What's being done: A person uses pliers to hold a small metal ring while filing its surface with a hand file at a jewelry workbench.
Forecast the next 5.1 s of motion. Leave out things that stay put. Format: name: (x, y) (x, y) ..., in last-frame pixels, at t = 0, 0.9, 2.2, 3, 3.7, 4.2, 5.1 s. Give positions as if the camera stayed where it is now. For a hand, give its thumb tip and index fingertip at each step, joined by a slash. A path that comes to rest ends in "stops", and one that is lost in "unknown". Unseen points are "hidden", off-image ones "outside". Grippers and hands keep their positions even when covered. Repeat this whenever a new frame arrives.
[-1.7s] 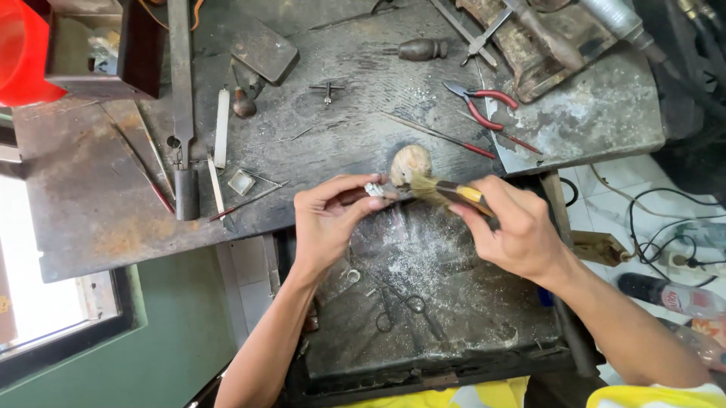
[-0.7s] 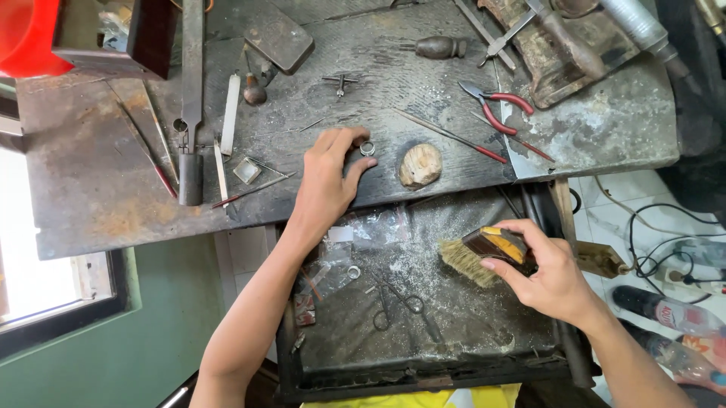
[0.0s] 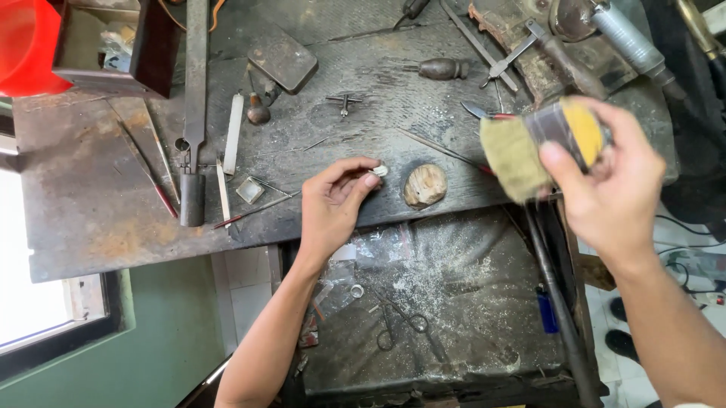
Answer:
small silver ring: (380, 171) (382, 188) (388, 190) (444, 171) stops
yellow and black bristle brush: (544, 145) (356, 27) stops
needle file with red handle: (447, 151) (447, 151) (451, 151) (489, 212) (460, 189) (457, 175) (459, 173)
left hand: (375, 178)/(376, 165) (393, 198)/(385, 195) (391, 194)/(392, 183) (454, 176)/(452, 166) (439, 169)/(454, 165) (439, 173)/(455, 158) (437, 175)/(455, 164)
right hand: (551, 145)/(573, 108) (487, 122)/(483, 101) (511, 185)/(482, 153) (479, 258)/(472, 251) (448, 233)/(459, 209) (443, 219)/(457, 186) (441, 218)/(457, 186)

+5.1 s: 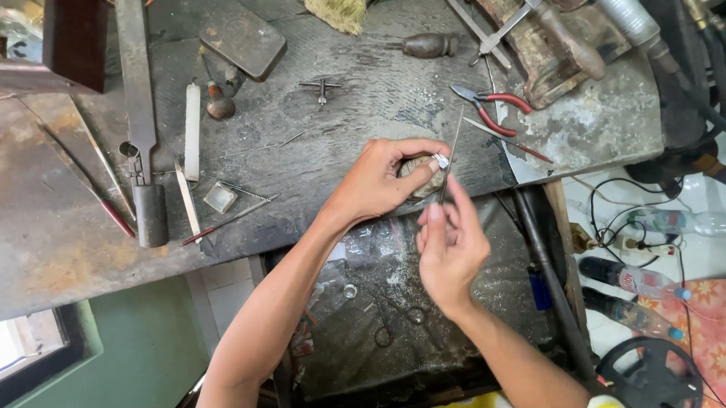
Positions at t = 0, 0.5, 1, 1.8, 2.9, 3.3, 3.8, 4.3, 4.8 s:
needle file with red handle: (450, 162) (443, 186) (447, 152) (447, 174) (446, 159) (452, 171) (458, 176) (449, 166) (460, 187)
right hand: (436, 212)/(451, 178) (426, 240)/(442, 206) (438, 203)/(450, 167) (438, 220)/(448, 187) (456, 205)/(452, 172) (465, 213)/(457, 184) (476, 212)/(465, 190) (468, 202)/(455, 178) (478, 225)/(467, 200)

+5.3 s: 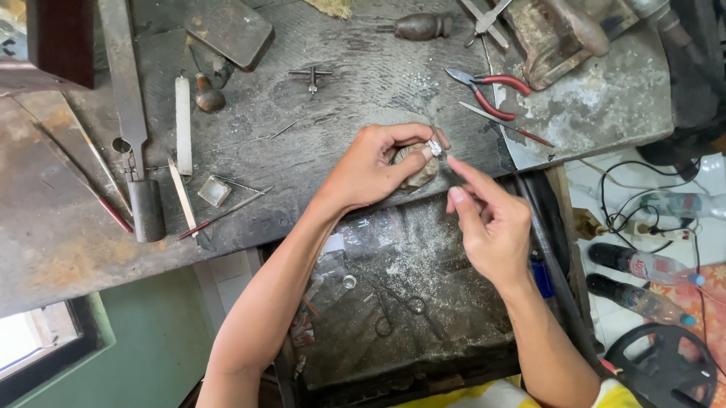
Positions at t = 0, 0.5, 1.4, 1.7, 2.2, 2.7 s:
needle file with red handle: (445, 155) (441, 164) (444, 150) (442, 153) (447, 166) (499, 161)
right hand: (460, 193)/(450, 161) (430, 219)/(441, 183) (434, 206)/(445, 169) (441, 206)/(447, 170) (460, 207)/(450, 177) (495, 184)/(470, 165)

